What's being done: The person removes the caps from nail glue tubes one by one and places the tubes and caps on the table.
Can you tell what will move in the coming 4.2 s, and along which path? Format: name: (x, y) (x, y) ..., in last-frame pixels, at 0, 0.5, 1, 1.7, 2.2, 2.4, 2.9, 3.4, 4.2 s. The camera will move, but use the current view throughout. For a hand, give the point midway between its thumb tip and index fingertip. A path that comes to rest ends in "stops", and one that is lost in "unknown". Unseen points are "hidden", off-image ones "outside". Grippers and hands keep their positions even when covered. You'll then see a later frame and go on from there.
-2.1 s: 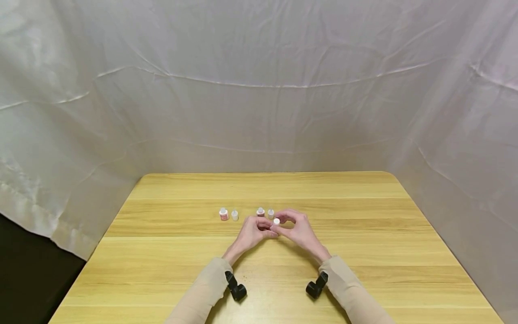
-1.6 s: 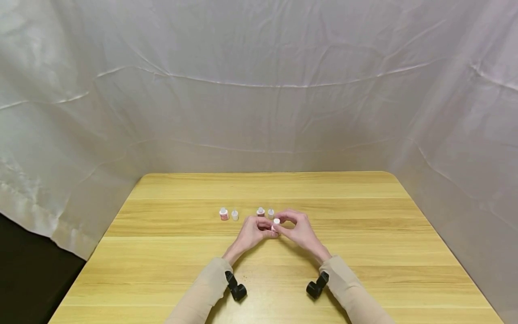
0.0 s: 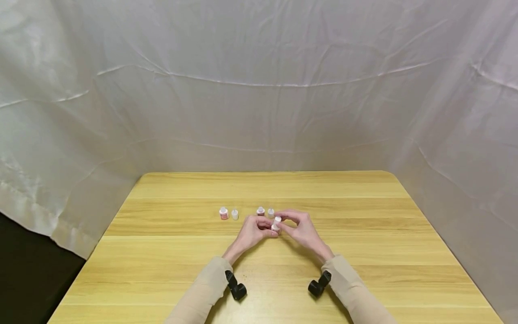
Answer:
small white nail glue bottle with pink label: (275, 229) (276, 228) (276, 228) (276, 227) (276, 227) (276, 227) (276, 227) (276, 228) (286, 227)
white nail glue cap with brush: (278, 221) (278, 219) (281, 217) (285, 214) (289, 211) (292, 210) (293, 212) (294, 213) (305, 210)
right hand: (277, 220) (279, 219) (282, 217) (287, 212) (293, 209) (294, 208) (295, 211) (293, 211) (305, 211)

